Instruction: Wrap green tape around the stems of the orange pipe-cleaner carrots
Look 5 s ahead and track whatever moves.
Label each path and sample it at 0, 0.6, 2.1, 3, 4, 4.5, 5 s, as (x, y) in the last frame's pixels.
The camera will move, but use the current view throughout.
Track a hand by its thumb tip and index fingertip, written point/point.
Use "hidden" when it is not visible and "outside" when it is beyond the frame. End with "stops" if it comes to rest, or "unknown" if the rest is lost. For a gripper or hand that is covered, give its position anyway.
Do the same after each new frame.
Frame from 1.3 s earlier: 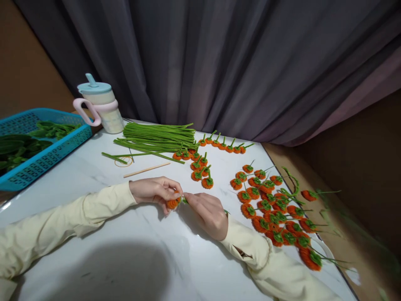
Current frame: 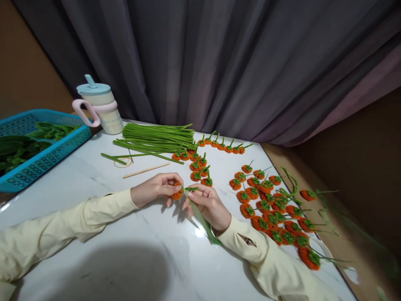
orange pipe-cleaner carrot with green stem: (179, 192) (176, 197) (178, 196) (176, 197) (173, 201) (172, 200) (169, 212)
strip of green floral tape: (204, 222) (209, 231) (207, 229) hidden hidden (211, 240) (221, 218)
left hand: (184, 189)/(182, 189) (182, 192)/(181, 194) (179, 207)/(187, 195) (178, 208)/(177, 203) (177, 200)/(182, 192) (175, 205)/(175, 208) (174, 206)/(175, 209)
right hand: (189, 194)/(187, 195) (183, 200)/(186, 192) (185, 202)/(188, 204) (186, 202)/(180, 204) (183, 205)/(178, 205) (181, 205)/(177, 207) (184, 214)/(175, 208)

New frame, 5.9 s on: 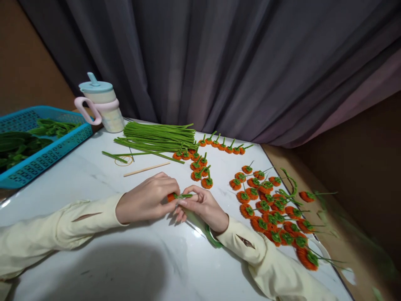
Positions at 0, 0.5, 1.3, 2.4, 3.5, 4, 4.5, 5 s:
orange pipe-cleaner carrot with green stem: (173, 197) (171, 200) (165, 216) (165, 207) hidden hidden (158, 222) hidden
strip of green floral tape: (208, 232) (210, 237) (219, 216) stops
left hand: (179, 199)/(176, 202) (177, 204)/(174, 207) (172, 211)/(172, 215) (172, 208)/(169, 215) (168, 208)/(166, 219) (169, 210)/(166, 221) (168, 218)/(157, 228) (166, 204)/(164, 214)
right hand: (183, 200)/(185, 197) (180, 204)/(178, 206) (183, 217)/(174, 209) (182, 212)/(175, 210) (179, 217)/(171, 213) (178, 218)/(171, 215) (177, 221)/(169, 218) (176, 215)/(172, 214)

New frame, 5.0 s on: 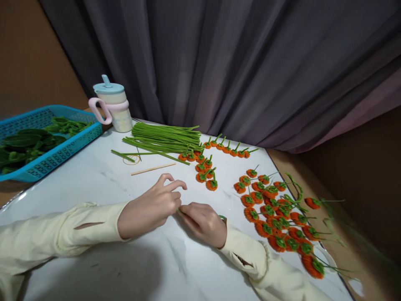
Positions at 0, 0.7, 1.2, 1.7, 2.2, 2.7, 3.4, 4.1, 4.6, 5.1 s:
left hand: (173, 203)/(170, 213) (177, 207)/(171, 215) (174, 210)/(170, 218) (181, 197)/(175, 205) (173, 210)/(166, 220) (178, 200)/(171, 207) (177, 207)/(167, 213) (172, 204)/(170, 212) (175, 202)/(175, 214) (180, 216)/(168, 223)

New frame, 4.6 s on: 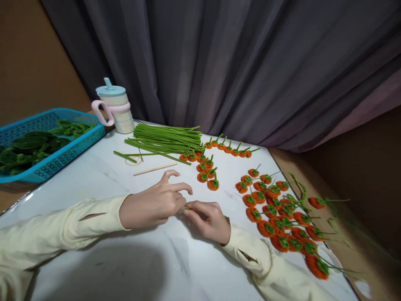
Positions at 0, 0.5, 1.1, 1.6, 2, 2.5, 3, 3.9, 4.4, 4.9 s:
left hand: (176, 202)/(177, 213) (182, 215)/(170, 222) (186, 204)/(177, 211) (171, 216)/(168, 224) (185, 213)/(175, 220) (178, 215)/(168, 222) (183, 210)/(173, 218) (179, 204)/(180, 210) (175, 212)/(178, 217) (186, 205)/(182, 211)
right hand: (186, 211)/(181, 211) (187, 217)/(180, 217) (187, 213)/(183, 218) (186, 228)/(179, 228) (185, 220)/(182, 223) (184, 224)/(181, 226) (185, 222)/(180, 224) (187, 213)/(183, 222) (188, 217)/(180, 220) (188, 211)/(185, 224)

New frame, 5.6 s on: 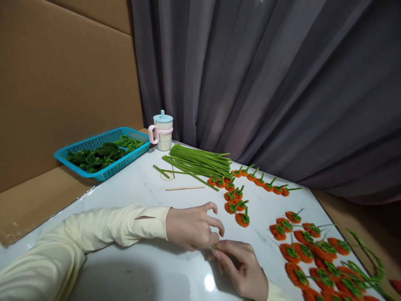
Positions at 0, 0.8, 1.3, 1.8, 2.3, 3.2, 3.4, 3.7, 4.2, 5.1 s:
strip of green floral tape: hidden (257, 267) (261, 270) (259, 269) (257, 267) (261, 267) (262, 266) (262, 267) (246, 284) (246, 290)
left hand: (206, 237)/(207, 244) (207, 244)/(197, 253) (209, 244)/(205, 243) (203, 240)/(199, 249) (205, 242)/(196, 252) (215, 238)/(207, 244) (214, 240)/(206, 246) (214, 240)/(203, 244) (209, 236)/(204, 245) (215, 246)/(203, 255)
right hand: (217, 250)/(212, 260) (220, 258)/(208, 256) (217, 247)/(215, 261) (218, 253)/(211, 261) (215, 254)/(208, 258) (215, 242)/(209, 248) (214, 244)/(210, 252) (217, 245)/(212, 257) (214, 243)/(209, 246) (211, 248)/(210, 261)

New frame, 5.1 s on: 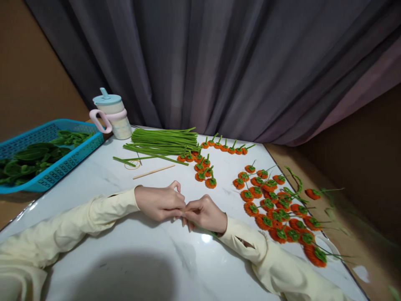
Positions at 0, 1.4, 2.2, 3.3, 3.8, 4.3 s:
left hand: (183, 212)/(175, 222) (191, 189)/(200, 187) (186, 196)/(177, 201) (183, 193)/(185, 193) (186, 198)/(178, 200) (188, 194)/(175, 199)
right hand: (181, 214)/(183, 224) (189, 212)/(184, 208) (185, 224)/(184, 213) (186, 224)/(184, 213) (187, 223)/(185, 212) (185, 220)/(186, 209)

